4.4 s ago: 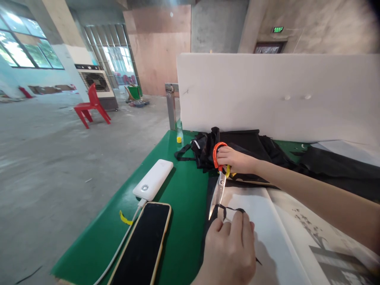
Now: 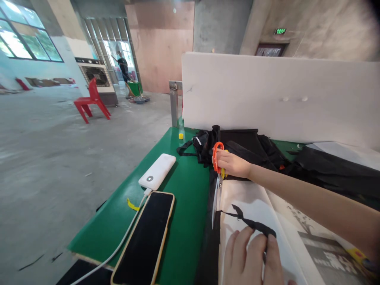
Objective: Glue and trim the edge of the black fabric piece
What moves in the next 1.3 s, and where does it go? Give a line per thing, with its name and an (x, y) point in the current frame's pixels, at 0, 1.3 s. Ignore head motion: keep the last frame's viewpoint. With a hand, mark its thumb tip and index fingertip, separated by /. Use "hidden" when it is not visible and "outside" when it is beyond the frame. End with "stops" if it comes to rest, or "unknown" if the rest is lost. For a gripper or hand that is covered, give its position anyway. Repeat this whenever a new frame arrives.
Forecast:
thin black fabric strip: (249, 222) (263, 240)
left hand: (274, 263)/(273, 240) outside/(292, 268)
right hand: (218, 168)/(218, 171) (226, 173)/(224, 171)

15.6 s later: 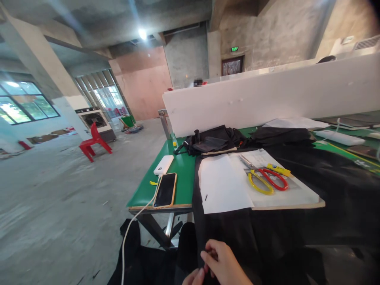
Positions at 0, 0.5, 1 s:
right hand: (201, 253)/(204, 256) (209, 261)/(210, 263) (265, 176)/(274, 177)

